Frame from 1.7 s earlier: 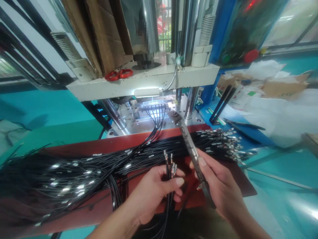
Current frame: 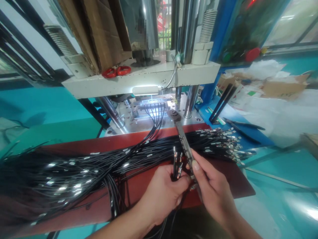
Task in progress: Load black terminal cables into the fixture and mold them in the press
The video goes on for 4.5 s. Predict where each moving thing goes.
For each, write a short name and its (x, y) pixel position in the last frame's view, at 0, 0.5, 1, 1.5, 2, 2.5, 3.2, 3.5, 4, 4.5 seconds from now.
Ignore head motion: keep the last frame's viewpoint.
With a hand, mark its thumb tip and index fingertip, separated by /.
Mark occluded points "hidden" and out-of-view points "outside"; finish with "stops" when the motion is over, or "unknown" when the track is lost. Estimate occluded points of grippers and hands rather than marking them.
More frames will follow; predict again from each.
metal fixture bar: (189, 159) (194, 164) (193, 166) (191, 166) (192, 165) (195, 166) (194, 167) (193, 167) (198, 167) (197, 168)
bunch of black terminal cables: (176, 176) (171, 181) (177, 174) (178, 173) (173, 175) (171, 174) (176, 173) (176, 172) (170, 180) (172, 182)
left hand: (194, 175)/(188, 185) (180, 171)/(181, 169) (195, 176)/(188, 178) (195, 177)/(190, 179) (192, 173)/(187, 174) (187, 164)/(182, 166) (194, 167)/(187, 176) (194, 167)/(187, 174) (180, 156)/(179, 162) (188, 162)/(184, 171)
right hand: (195, 164)/(190, 149) (198, 160)/(191, 150) (197, 161)/(189, 149) (195, 164)/(188, 150) (197, 164)/(190, 151) (199, 163)/(192, 150) (198, 165)/(191, 151) stops

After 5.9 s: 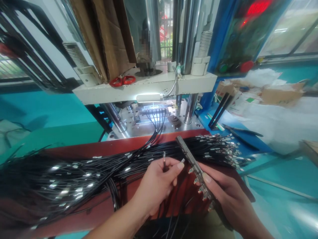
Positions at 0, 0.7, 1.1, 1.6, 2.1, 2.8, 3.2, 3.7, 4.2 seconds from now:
metal fixture bar: (199, 174) (195, 176) (200, 176) (197, 177) (195, 178) (194, 179) (193, 180) (170, 192) (165, 185)
bunch of black terminal cables: (176, 194) (176, 196) (178, 198) (175, 198) (177, 199) (177, 200) (177, 205) (175, 220) (172, 200)
left hand: (184, 164)/(181, 170) (184, 166)/(181, 178) (179, 162)/(178, 164) (176, 162)/(173, 170) (183, 164)/(176, 176) (183, 164)/(175, 176) (180, 167)/(178, 178) unknown
right hand: (204, 175)/(194, 158) (200, 179)/(191, 161) (206, 177)/(195, 161) (204, 179)/(193, 162) (202, 181)/(191, 163) (200, 183)/(189, 164) (198, 184)/(186, 166) (182, 193)/(170, 193) (175, 179)/(171, 186)

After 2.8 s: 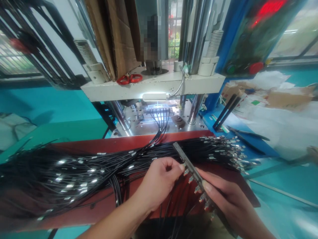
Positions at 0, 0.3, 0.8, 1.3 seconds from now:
metal fixture bar: (198, 180) (197, 181) (174, 191) (168, 185)
bunch of black terminal cables: (181, 200) (181, 205) (178, 220) (175, 199)
right hand: (204, 184)/(193, 164) (202, 185)/(190, 167) (186, 194)/(173, 192) (178, 179)/(174, 185)

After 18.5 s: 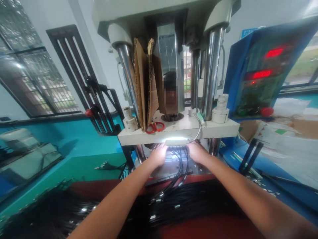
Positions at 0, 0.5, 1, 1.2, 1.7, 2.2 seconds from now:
left hand: (165, 152)/(171, 147) (162, 154)/(170, 148) (159, 156)/(167, 146) (160, 155)/(168, 146) (166, 152)/(171, 147) (172, 150)/(175, 145)

